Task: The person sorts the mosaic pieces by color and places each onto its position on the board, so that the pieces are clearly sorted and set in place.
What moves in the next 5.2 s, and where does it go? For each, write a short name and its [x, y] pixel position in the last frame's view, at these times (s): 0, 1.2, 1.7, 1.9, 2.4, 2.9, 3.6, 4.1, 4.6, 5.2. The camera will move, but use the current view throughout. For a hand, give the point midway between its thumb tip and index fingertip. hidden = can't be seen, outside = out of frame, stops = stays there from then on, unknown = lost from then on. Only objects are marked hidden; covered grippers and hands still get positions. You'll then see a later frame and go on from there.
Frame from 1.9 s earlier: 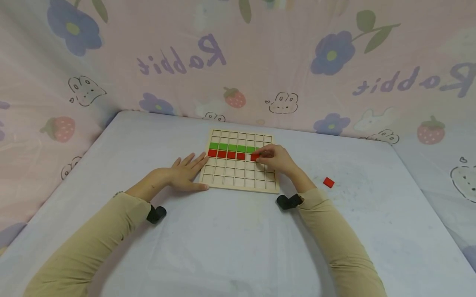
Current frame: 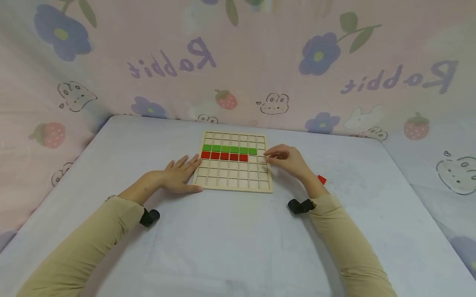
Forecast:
red square mosaic tile: [322, 180] [322, 180] [322, 180] [322, 180] [322, 180] [322, 180] [320, 179] [321, 179] [320, 179] [314, 172]
right hand: [269, 157] [292, 160] [300, 162] [304, 163] [311, 168] [315, 172] [321, 177] [322, 179] [321, 180] [315, 172]

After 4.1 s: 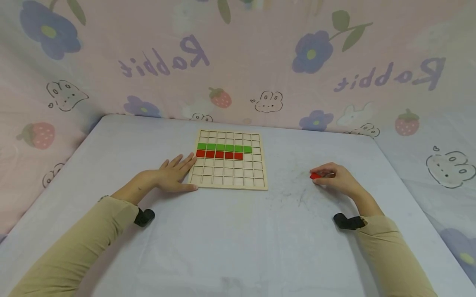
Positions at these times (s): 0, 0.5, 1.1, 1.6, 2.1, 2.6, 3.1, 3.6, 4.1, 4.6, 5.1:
red square mosaic tile: [315, 176] [314, 176] [308, 169] [302, 164] [294, 160] [284, 157] [276, 156] [268, 154] [261, 154] [257, 153] [252, 155]
right hand: [316, 176] [315, 177] [309, 169] [303, 164] [295, 160] [286, 157] [278, 155] [269, 155] [263, 154] [258, 154] [253, 156]

